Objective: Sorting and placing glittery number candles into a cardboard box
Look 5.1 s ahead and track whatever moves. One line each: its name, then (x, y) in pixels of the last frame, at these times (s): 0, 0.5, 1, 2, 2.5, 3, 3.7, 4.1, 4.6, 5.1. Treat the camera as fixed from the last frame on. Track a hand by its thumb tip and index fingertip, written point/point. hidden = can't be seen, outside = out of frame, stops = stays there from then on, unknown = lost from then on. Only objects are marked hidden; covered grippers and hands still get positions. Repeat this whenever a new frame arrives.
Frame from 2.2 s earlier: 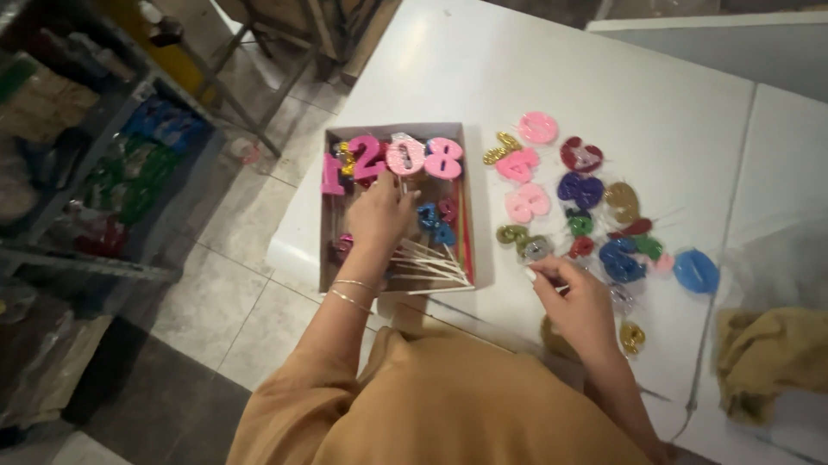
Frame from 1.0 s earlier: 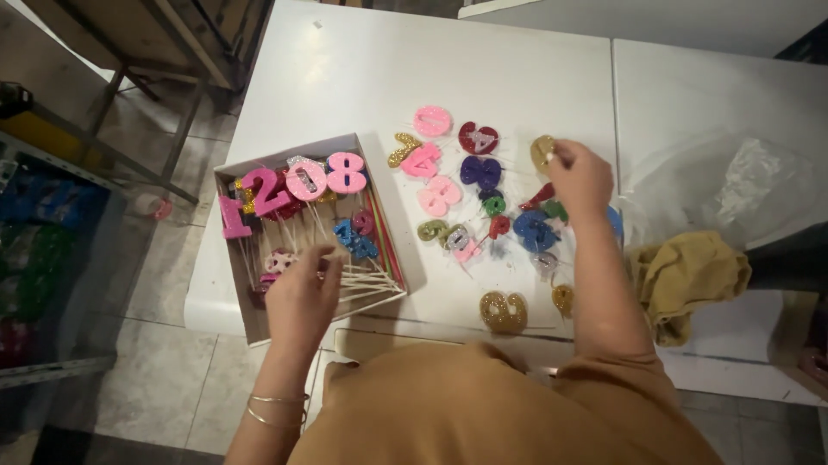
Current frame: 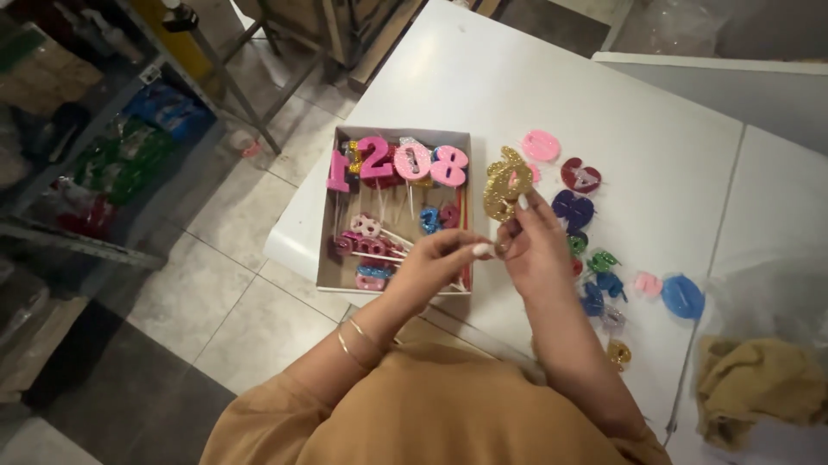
gold glitter 9 candle: (507, 185) (453, 156) stops
gold glitter 7 candle: (508, 162) (508, 162) (508, 162) (528, 169) (541, 173) (482, 208) (451, 200) (423, 182) (422, 168) (423, 168)
left hand: (481, 250)/(483, 241) (454, 213)/(448, 215) (461, 198)/(453, 207) (429, 242)/(429, 236) (470, 251)/(471, 243) (460, 226)/(467, 227) (451, 239)/(450, 228) (424, 211)/(420, 203) (432, 193)/(416, 185) (418, 212)/(402, 196)
right hand: (519, 205)/(522, 194) (535, 239)/(534, 218) (642, 300)/(641, 285) (497, 175)/(496, 154) (568, 168)/(571, 151) (472, 233)/(482, 214) (475, 252)/(464, 216) (495, 275)/(479, 261) (636, 295)/(640, 277) (605, 234)/(610, 213)

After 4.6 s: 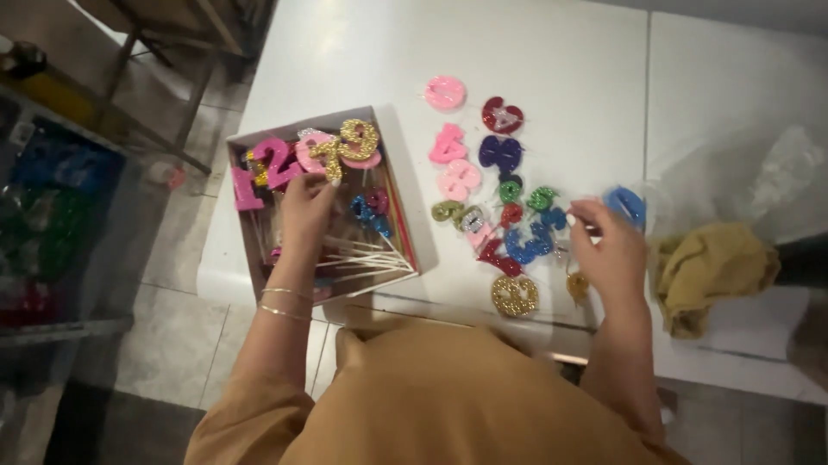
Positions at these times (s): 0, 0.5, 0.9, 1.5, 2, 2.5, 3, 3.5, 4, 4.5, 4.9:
purple glitter 8 candle: (501, 152) (501, 152) (507, 145) (352, 184) (338, 176) (296, 154) stops
blue glitter 3 candle: (528, 242) (528, 242) (528, 242) (528, 242) (528, 242) (528, 242) (528, 242) (528, 242) (528, 242) (567, 202) (438, 227)
left hand: (346, 183)/(330, 178) (331, 211)/(311, 198) (358, 238)/(350, 221) (389, 227)/(385, 218) (363, 232)/(361, 217) (334, 200)/(326, 193) (324, 204)/(309, 197) (353, 224)/(344, 213) (380, 237)/(375, 226) (414, 259)/(417, 230) (389, 262)/(390, 251)
right hand: (573, 225)/(573, 206) (536, 168)/(535, 146) (545, 162)/(548, 143) (385, 217)/(397, 203) (383, 224)/(392, 206) (473, 246)/(477, 232) (597, 228)/(606, 209) (543, 195)/(558, 168) (553, 270)/(545, 224) (576, 222)/(583, 173) (459, 237)/(439, 197)

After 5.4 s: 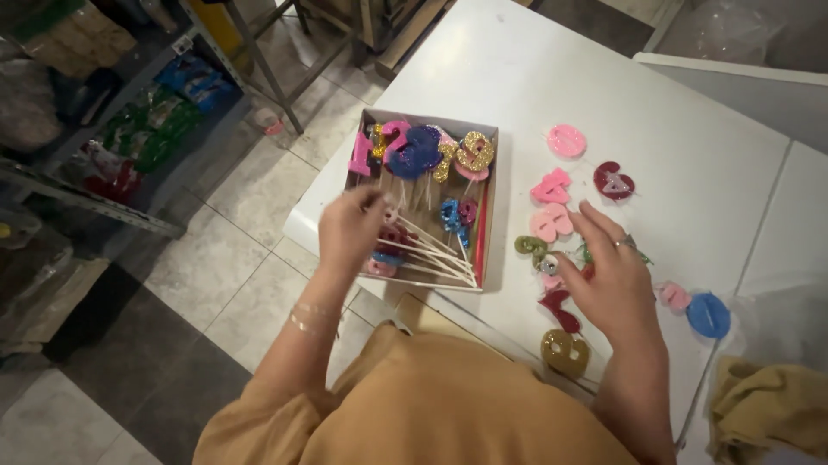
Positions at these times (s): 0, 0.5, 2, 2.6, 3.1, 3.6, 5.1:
blue glitter 3 candle: (409, 155) (389, 139) stops
small red glitter candle: (598, 275) (598, 275) (605, 286) (613, 285) (472, 216) (452, 209) (476, 214)
left hand: (392, 207)/(392, 200) (386, 183)/(382, 178) (474, 274)/(480, 264) (556, 285)/(574, 266) (455, 246)/(455, 240) (463, 243)/(456, 241) (470, 244)/(448, 247)
right hand: (557, 258)/(572, 216) (597, 306)/(599, 275) (602, 299)/(612, 269) (626, 301)/(624, 266) (589, 287)/(592, 256) (475, 274)/(476, 247) (674, 329)/(687, 317)

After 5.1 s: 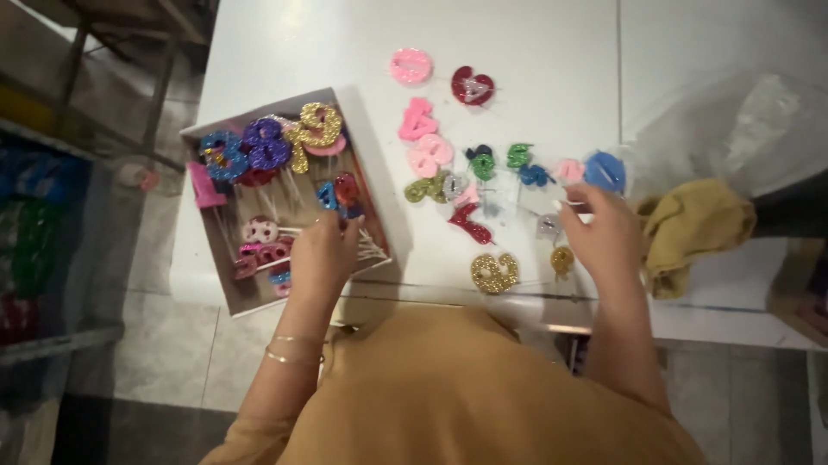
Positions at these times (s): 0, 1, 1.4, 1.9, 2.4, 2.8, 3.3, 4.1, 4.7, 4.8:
small blue glitter candle: (534, 176) (567, 184) (449, 214) (331, 209) (325, 204) (312, 205) stops
left hand: (356, 221)/(338, 235) (352, 250)/(324, 219) (351, 243)/(348, 219) (319, 251)/(316, 245) (328, 233)/(316, 228) (311, 243)/(295, 241) (315, 231)/(303, 230) (325, 235)/(305, 235) (340, 256)/(329, 250) (370, 278)/(366, 268)
right hand: (564, 209)/(570, 192) (583, 198)/(583, 179) (475, 224)/(459, 200) (403, 212)/(385, 170) (456, 243)/(442, 214) (457, 248)/(447, 221) (458, 250)/(449, 226) (527, 181)/(521, 166) (514, 174)/(514, 166) (500, 182)/(500, 175)

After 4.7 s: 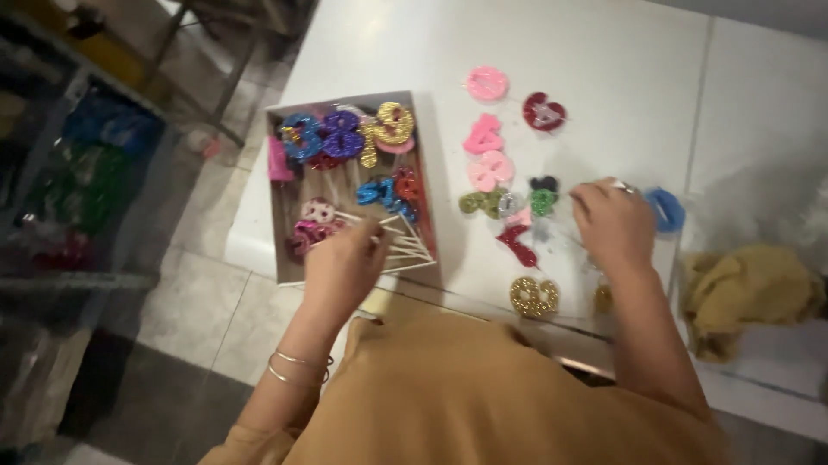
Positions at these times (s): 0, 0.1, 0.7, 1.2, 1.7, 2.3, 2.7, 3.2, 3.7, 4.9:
small green glitter 5 candle: (571, 186) (571, 185) (393, 189) (405, 190) (373, 189) (366, 188) stops
small round green glitter candle: (543, 199) (543, 199) (543, 199) (543, 199) (543, 199) (543, 199) (543, 199) (543, 199) (562, 176) (416, 190)
small pale pink 2 candle: (519, 217) (519, 217) (519, 217) (519, 217) (519, 217) (519, 217) (519, 217) (519, 217) (539, 179) (398, 204)
left hand: (391, 244)/(382, 237) (417, 270)/(414, 260) (370, 248)/(362, 230) (379, 236)/(372, 232) (373, 231)/(364, 232) (374, 242)/(361, 238) (376, 232)/(368, 216) (400, 237)/(398, 225) (406, 251)/(406, 238) (432, 238)/(430, 220)
right hand: (572, 200)/(574, 192) (559, 204)/(560, 198) (402, 204)/(392, 209) (403, 213)/(397, 211) (376, 202)/(380, 211) (385, 207)/(371, 201) (589, 174)/(588, 156) (536, 220)/(555, 190) (551, 200)/(580, 176) (425, 225)/(443, 193)

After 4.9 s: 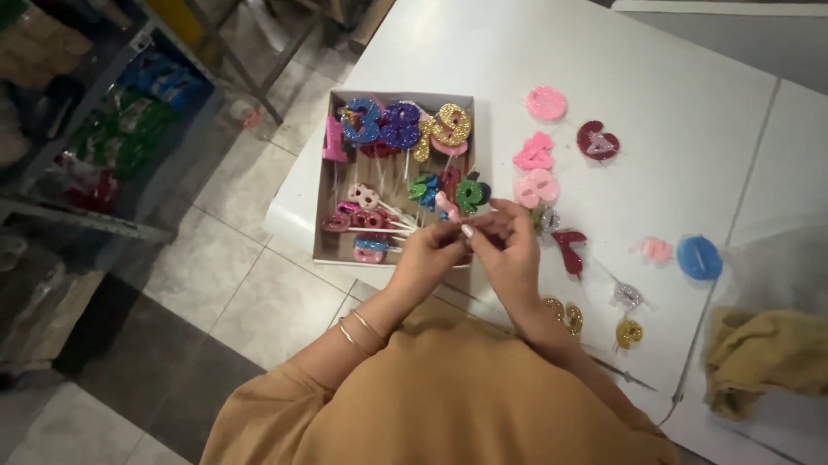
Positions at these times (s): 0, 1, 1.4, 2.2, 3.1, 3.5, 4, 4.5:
small pale pink 2 candle: (446, 205) (378, 191) stops
red glitter 1 candle: (569, 251) (569, 251) (574, 249) (581, 247) (475, 196) (321, 126) (349, 131) (356, 133)
left hand: (472, 243)/(473, 226) (398, 230)/(387, 221) (385, 216)/(369, 216) (433, 238)/(430, 224) (441, 234)/(444, 224) (317, 171)/(310, 172) (351, 157)/(347, 179) (365, 159)/(350, 175)
right hand: (469, 230)/(493, 202) (504, 244)/(512, 225) (557, 253)/(565, 238) (563, 267)/(582, 246) (474, 216)/(481, 186) (468, 243)/(468, 214) (493, 257)/(486, 235) (517, 262)/(510, 242)

